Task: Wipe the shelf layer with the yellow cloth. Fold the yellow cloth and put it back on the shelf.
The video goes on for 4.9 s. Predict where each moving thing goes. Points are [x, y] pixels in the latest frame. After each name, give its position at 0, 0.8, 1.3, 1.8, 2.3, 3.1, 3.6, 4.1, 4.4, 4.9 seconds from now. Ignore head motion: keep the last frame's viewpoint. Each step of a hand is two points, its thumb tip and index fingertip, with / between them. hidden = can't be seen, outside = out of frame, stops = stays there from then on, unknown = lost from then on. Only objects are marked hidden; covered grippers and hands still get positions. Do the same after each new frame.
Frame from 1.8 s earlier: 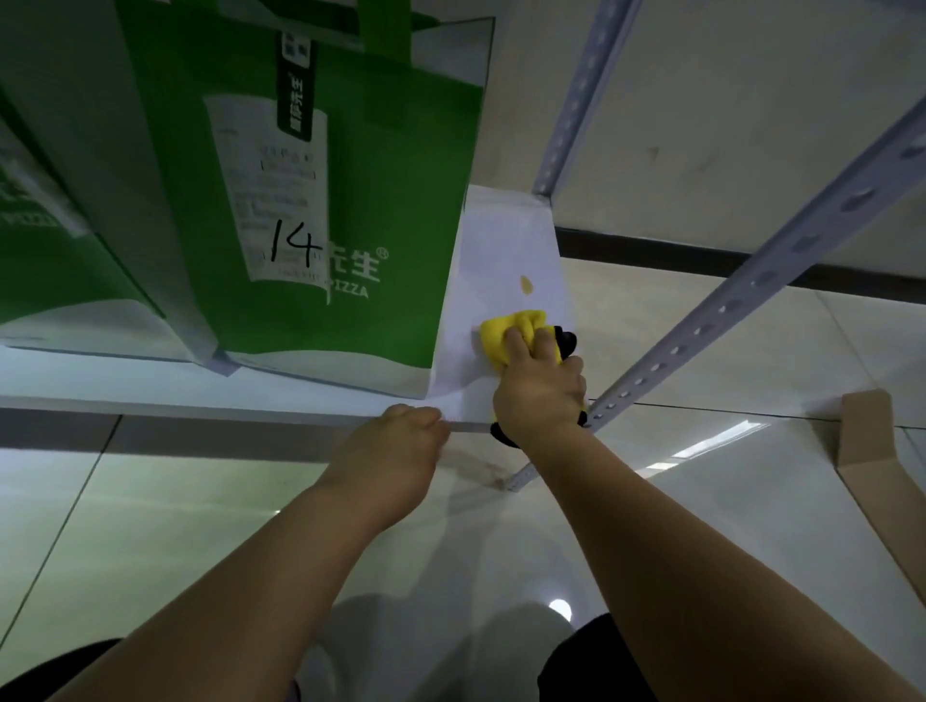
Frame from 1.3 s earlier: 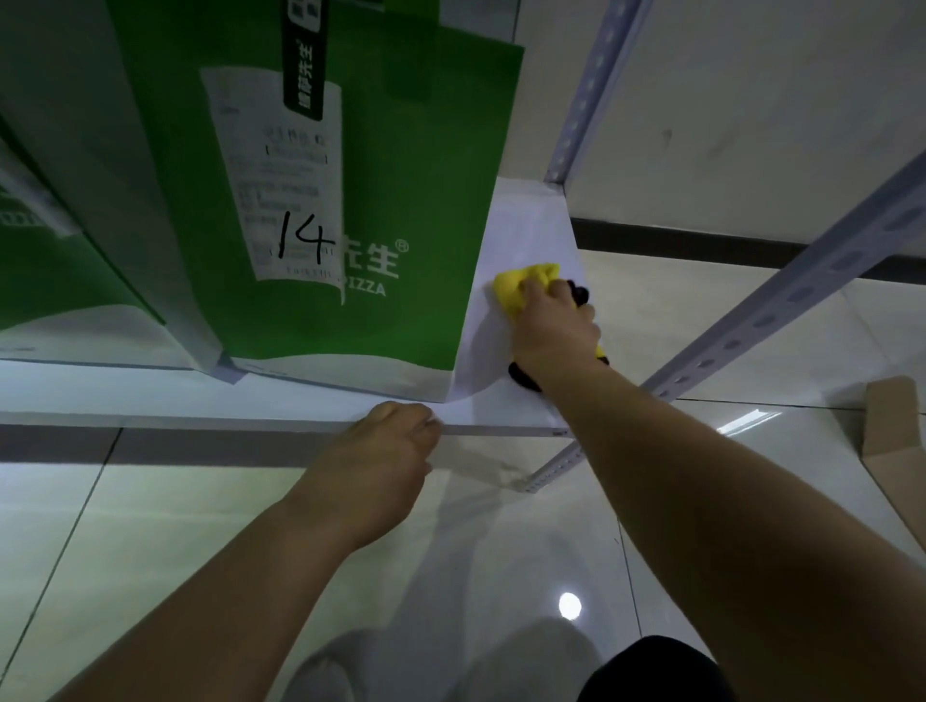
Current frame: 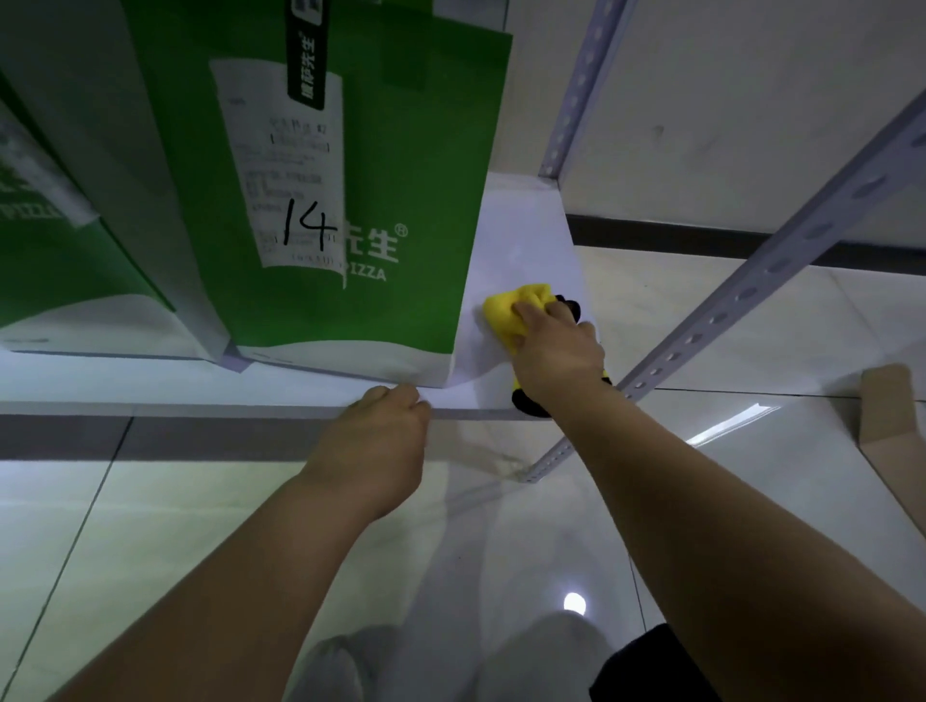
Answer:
yellow cloth with black trim: [524, 321] [632, 605] hidden hidden hidden hidden hidden hidden hidden hidden
left hand: [411, 425]/[429, 406] [480, 457]/[502, 397] unknown
right hand: [531, 345]/[519, 309] [629, 642]/[605, 496] unknown

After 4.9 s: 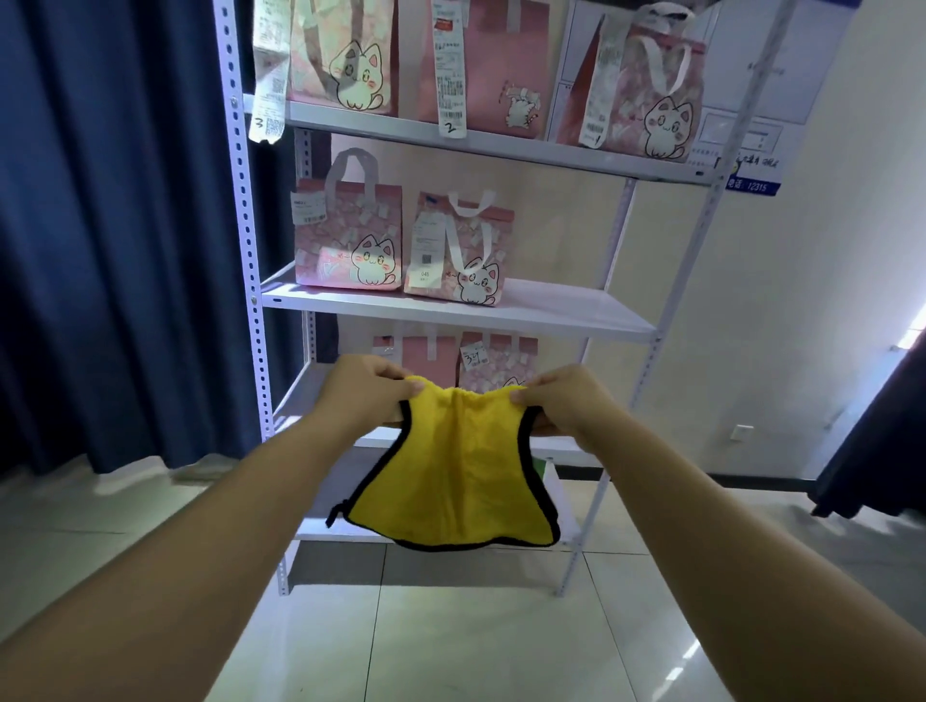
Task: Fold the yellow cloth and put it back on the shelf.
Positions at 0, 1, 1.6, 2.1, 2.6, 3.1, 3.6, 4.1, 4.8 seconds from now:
yellow cloth with black trim: [457, 470] [455, 435] [492, 415] [583, 379] [627, 328] [611, 244] [594, 304] [589, 326] [588, 329]
left hand: [421, 384]/[414, 385] [401, 410]/[398, 397] [457, 357]/[443, 359] [550, 338]/[547, 334] [596, 297]/[591, 294] [584, 235]/[582, 232] [571, 286]/[568, 285] [572, 307]/[567, 303] [576, 315]/[571, 309]
right hand: [511, 400]/[517, 405] [481, 373]/[466, 361] [559, 364]/[547, 366] [632, 341]/[625, 344] [663, 299]/[660, 299] [646, 244]/[644, 236] [620, 293]/[619, 291] [614, 316]/[612, 316] [618, 318]/[613, 316]

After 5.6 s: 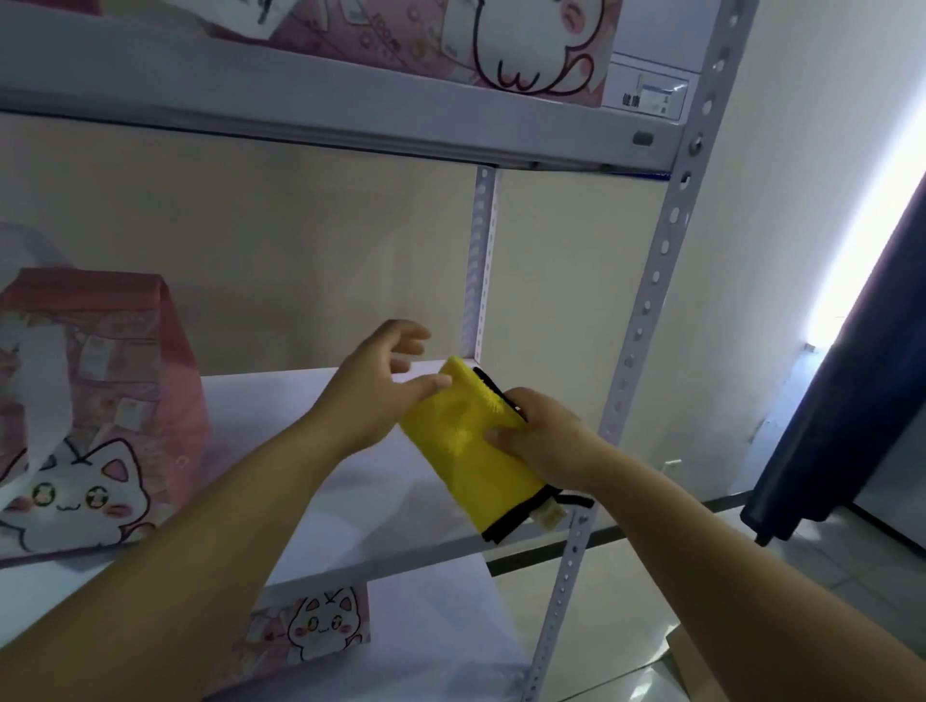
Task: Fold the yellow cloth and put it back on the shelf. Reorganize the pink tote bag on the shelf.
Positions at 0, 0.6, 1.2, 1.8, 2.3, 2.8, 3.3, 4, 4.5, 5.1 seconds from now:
yellow cloth with black trim: [475, 449] [493, 459] [492, 464] [505, 464] stops
pink patterned cat tote bag, receipt 1: [427, 43] [427, 43] [427, 43] [427, 43] [427, 43] [427, 43] outside hidden hidden [335, 431]
left hand: [447, 369]/[432, 336] [493, 481]/[480, 449] [441, 466]/[434, 448] [339, 417]/[332, 397] [129, 181]/[87, 123] outside outside unknown
right hand: [481, 424]/[485, 410] [519, 446]/[512, 419] [488, 414]/[491, 407] [486, 371]/[488, 374] [639, 143]/[647, 158] outside [544, 19]/outside outside [743, 658]/outside [437, 518]/[479, 472]

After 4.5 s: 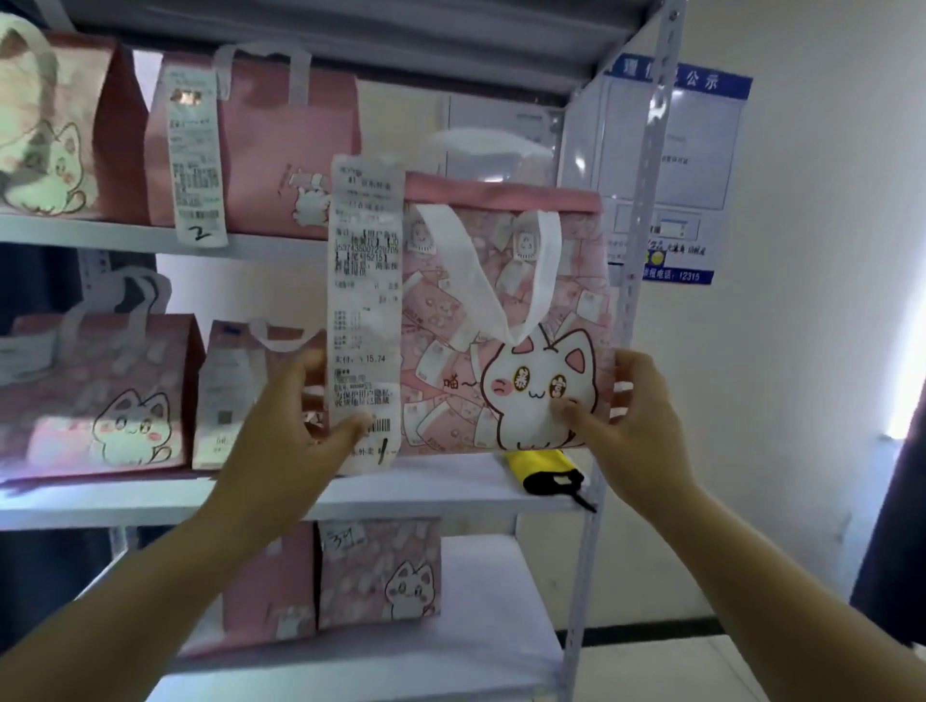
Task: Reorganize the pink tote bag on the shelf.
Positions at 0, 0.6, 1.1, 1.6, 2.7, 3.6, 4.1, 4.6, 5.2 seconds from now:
pink patterned cat tote bag, receipt 1: [470, 316] [444, 409] [436, 414] [433, 391] stops
pink patterned cat tote bag, receipt 3: [61, 127] [61, 127] [61, 127] [61, 127] [61, 127] [96, 138] outside outside [476, 133]
left hand: [377, 412]/[355, 367] [378, 460]/[368, 422] [374, 461]/[358, 425] [360, 448]/[345, 413] outside outside outside outside [332, 157]/[321, 96]
right hand: [555, 399]/[595, 362] [493, 458]/[517, 440] [482, 464]/[488, 451] [478, 430]/[486, 415] [53, 191]/[70, 169] [102, 176]/[88, 124] outside [195, 56]/outside [541, 174]/[552, 118]

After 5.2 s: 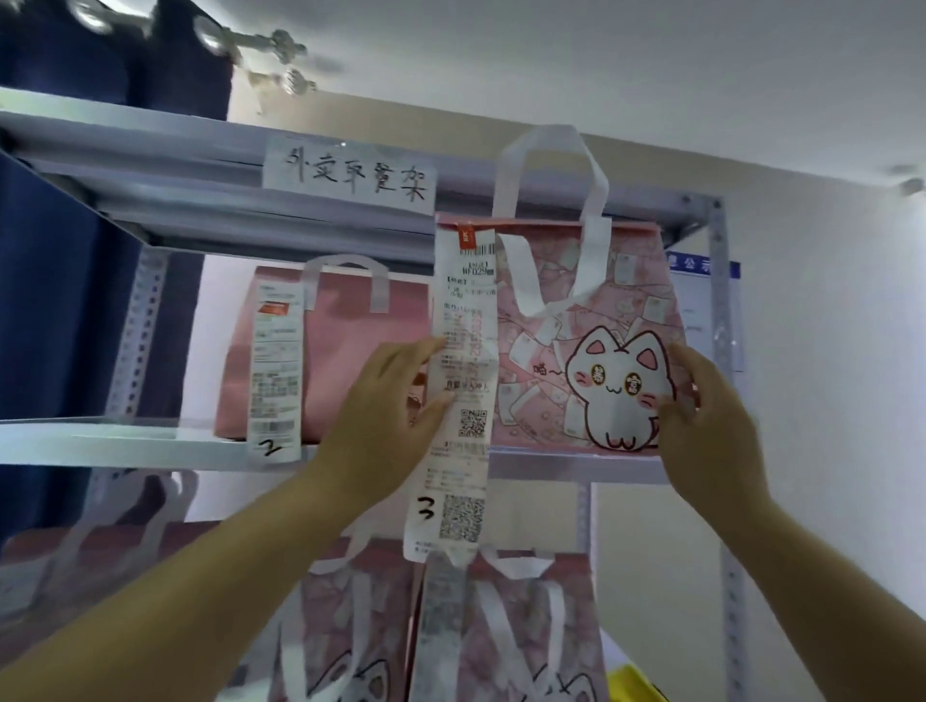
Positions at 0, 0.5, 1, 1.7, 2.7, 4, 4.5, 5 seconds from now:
pink patterned cat tote bag, receipt 1: [509, 631] [509, 631] [509, 631] [509, 631] [509, 631] [511, 653] [522, 666] outside
pink patterned cat tote bag, receipt 3: [557, 337] [576, 374] [564, 378] [585, 371] stops
plain pink tote bag, receipt 2: [326, 359] [326, 359] [326, 359] [326, 359] [353, 362] [372, 361] stops
left hand: [451, 389]/[443, 331] [505, 409]/[500, 367] [505, 412]/[497, 373] [315, 400]/[299, 367] [267, 408]/[247, 366] [434, 701]/[435, 681] outside outside
right hand: [665, 395]/[669, 342] [670, 417]/[666, 374] [648, 414]/[655, 373] [460, 381]/[463, 345] [431, 414]/[451, 385] outside/[590, 665] outside/[619, 685] outside

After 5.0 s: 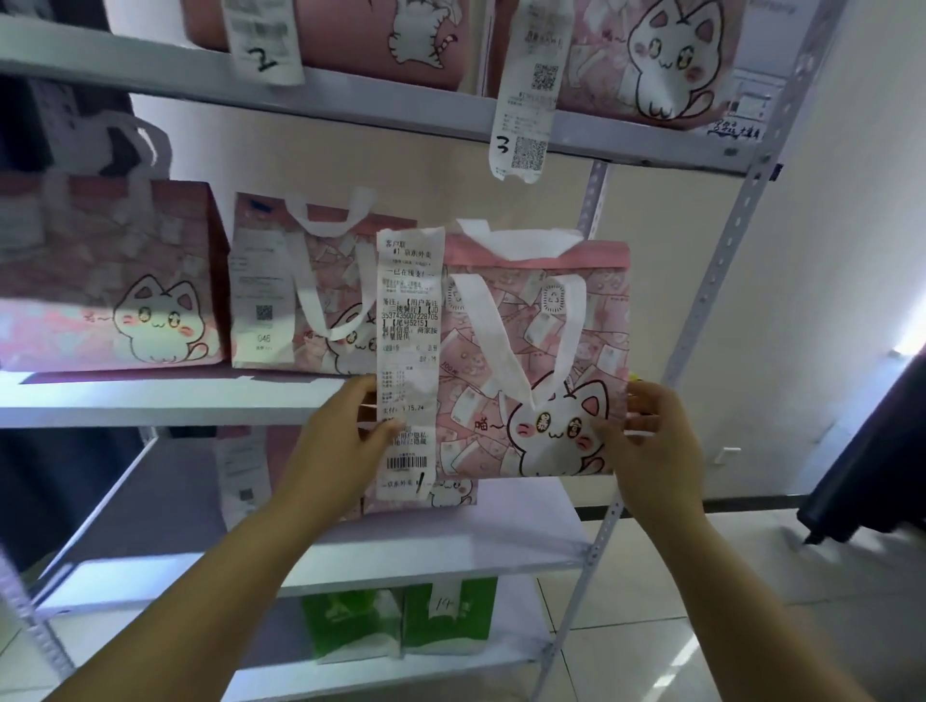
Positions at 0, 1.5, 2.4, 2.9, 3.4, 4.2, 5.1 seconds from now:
pink patterned cat tote bag, receipt 1: [503, 359] outside outside stops
left hand: [407, 415]/[403, 391] outside outside outside outside [70, 359]/[56, 350] [26, 334]/outside
right hand: [593, 414]/[620, 391] outside outside outside [135, 187]/[143, 190] [227, 347]/[230, 349] [179, 327]/[224, 294]

